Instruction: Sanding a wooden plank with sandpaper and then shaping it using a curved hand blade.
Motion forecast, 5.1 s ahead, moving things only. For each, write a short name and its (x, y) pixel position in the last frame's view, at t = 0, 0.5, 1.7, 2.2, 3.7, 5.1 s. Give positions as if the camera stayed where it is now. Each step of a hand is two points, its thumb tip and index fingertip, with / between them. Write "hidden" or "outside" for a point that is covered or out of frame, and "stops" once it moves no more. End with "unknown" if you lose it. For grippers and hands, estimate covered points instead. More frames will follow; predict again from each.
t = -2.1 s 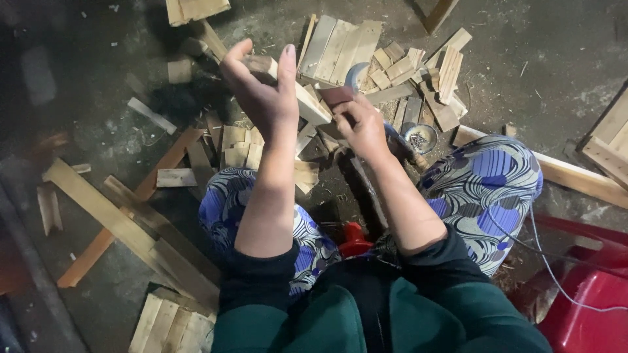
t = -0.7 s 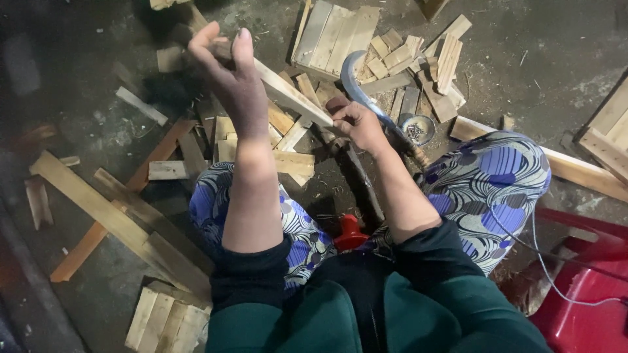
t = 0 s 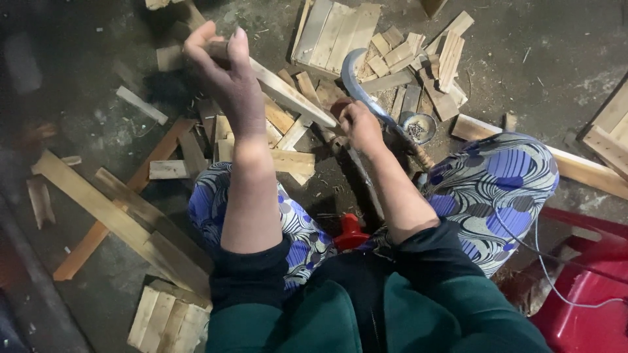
light wooden plank: (277, 85) (272, 83) (279, 87) (294, 89) (298, 92) (288, 101)
piece of reddish-brown sandpaper: (341, 107) (335, 99) (326, 89) (329, 89) (336, 98) (341, 122)
left hand: (241, 39)/(217, 27) (241, 42)/(217, 23) (263, 50)/(249, 12) (289, 55)/(277, 15) (294, 74)/(292, 22) (266, 59)/(255, 29)
right hand: (347, 122)/(346, 120) (336, 123)/(335, 116) (318, 114)/(316, 106) (326, 112)/(328, 111) (329, 118)/(333, 118) (347, 112)/(346, 119)

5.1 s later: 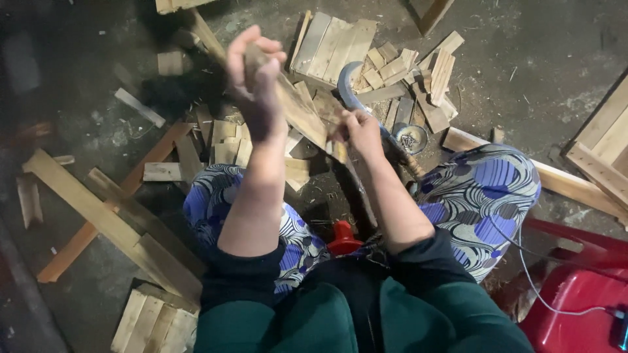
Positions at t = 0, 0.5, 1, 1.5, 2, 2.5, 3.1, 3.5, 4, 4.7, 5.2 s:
light wooden plank: (292, 103) (286, 104) (282, 108) (272, 105) (249, 106) (229, 106) (227, 108) (244, 110) (231, 103) (246, 106) (236, 101)
piece of reddish-brown sandpaper: (341, 127) (338, 160) (335, 191) stops
curved hand blade (sickle): (381, 127) (381, 127) (367, 113) (366, 120) (299, 142) (277, 141) (270, 133) (277, 126) (275, 129) (278, 118) (293, 100)
left hand: (273, 62)/(264, 33) (253, 55)/(243, 23) (237, 50)/(220, 32) (224, 63)/(179, 31) (180, 72)/(144, 60) (183, 94)/(130, 67) (183, 98)/(129, 72) (217, 90)/(159, 63) (176, 93)/(127, 68) (220, 94)/(168, 64) (155, 80)/(142, 68)
right hand: (346, 118)/(345, 125) (338, 172)/(348, 173) (370, 131)/(375, 130) (378, 149)/(389, 141) (326, 150)/(340, 150) (316, 164)/(331, 159) (303, 154)/(318, 150) (301, 143)/(318, 141) (303, 155)/(318, 153) (303, 142)/(319, 143) (322, 135)/(325, 127)

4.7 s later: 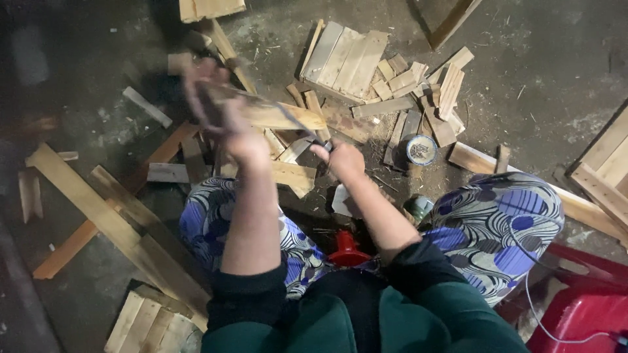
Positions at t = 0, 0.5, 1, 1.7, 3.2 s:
curved hand blade (sickle): (306, 130) (318, 113) (310, 132) stops
left hand: (240, 102)/(192, 70) (179, 85)/(166, 73) (199, 98)/(165, 84) (206, 96)/(175, 75) (224, 105)/(189, 85)
right hand: (314, 150)/(329, 152) (333, 144)/(336, 136) (321, 158)/(324, 156) (324, 157)/(327, 150) (327, 161)/(329, 160)

